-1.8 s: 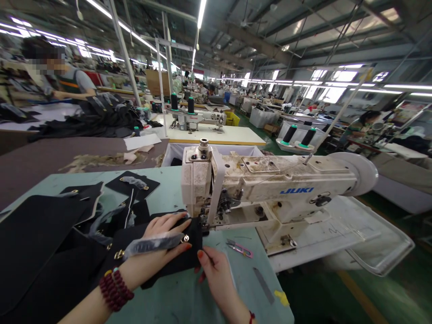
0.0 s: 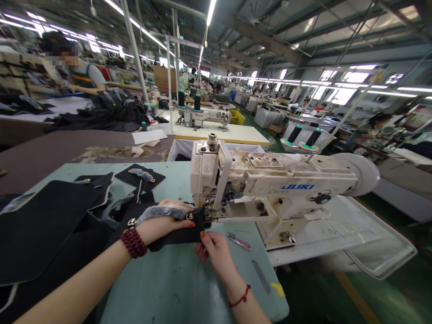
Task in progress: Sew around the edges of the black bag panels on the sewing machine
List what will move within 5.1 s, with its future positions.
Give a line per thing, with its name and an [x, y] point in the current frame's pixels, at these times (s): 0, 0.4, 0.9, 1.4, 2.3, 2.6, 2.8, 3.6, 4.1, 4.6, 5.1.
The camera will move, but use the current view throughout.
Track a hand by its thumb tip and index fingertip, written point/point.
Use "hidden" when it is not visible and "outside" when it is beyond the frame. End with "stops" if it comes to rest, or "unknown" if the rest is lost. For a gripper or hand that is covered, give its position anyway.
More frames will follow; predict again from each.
black bag panel with plastic-wrapped handle: [159, 229] [158, 226] [163, 222] [163, 220] [159, 220] [159, 218] stops
left hand: [193, 223]/[193, 211] [192, 223]/[193, 210] [194, 215]/[193, 208] [193, 207]/[185, 216] [196, 217]/[187, 232] [196, 214]/[190, 228] [196, 212]/[190, 226] [199, 212]/[197, 220] stops
right hand: [202, 232]/[197, 249] [202, 232]/[197, 250] [203, 224]/[199, 240] [203, 216]/[199, 230] [203, 220]/[201, 228] [202, 216]/[200, 226] [202, 214]/[198, 224] [371, 150]/[379, 152] [364, 193]/[346, 196] [354, 194]/[340, 196] [362, 175]/[359, 176]

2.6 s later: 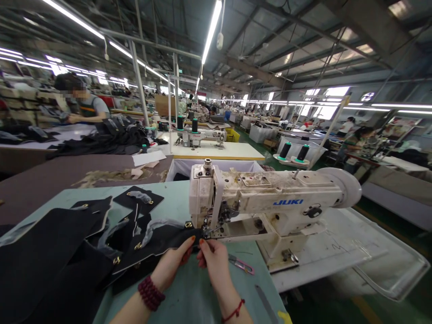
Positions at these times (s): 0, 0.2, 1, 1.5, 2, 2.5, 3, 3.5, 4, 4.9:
black bag panel with plastic-wrapped handle: [157, 243] [157, 243] [158, 241] [157, 244] [158, 240] [159, 241] [156, 259] [164, 255] [164, 257] [177, 275]
left hand: [194, 236]/[188, 252] [194, 234]/[188, 250] [197, 234]/[195, 243] [197, 233]/[196, 242] [197, 232]/[195, 244] [197, 232]/[197, 243] [197, 234]/[198, 246] [196, 234]/[197, 249] [197, 235]/[197, 248] [187, 242]/[189, 243]
right hand: [200, 238]/[198, 250] [200, 235]/[196, 248] [347, 164]/[355, 166] [350, 204]/[337, 208] [343, 206]/[332, 208] [346, 187]/[344, 188] [339, 153]/[339, 164] [355, 207]/[336, 208] [357, 205]/[353, 210] [364, 182]/[351, 188]

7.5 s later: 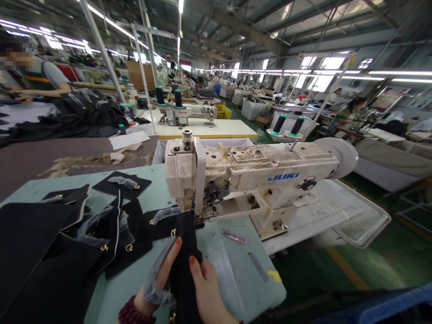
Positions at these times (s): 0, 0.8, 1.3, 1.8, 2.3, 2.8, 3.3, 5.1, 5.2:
black bag panel with plastic-wrapped handle: [181, 270] [181, 272] [183, 266] [184, 255] [181, 243] [183, 241] [178, 239] [175, 232] [174, 232]
right hand: [193, 257]/[184, 262] [197, 255]/[197, 275] [197, 246]/[198, 263] [196, 233]/[196, 249] [193, 222]/[194, 236] [193, 224]/[195, 238] [236, 218]/[232, 222] [347, 145]/[344, 152] [350, 147]/[345, 154]

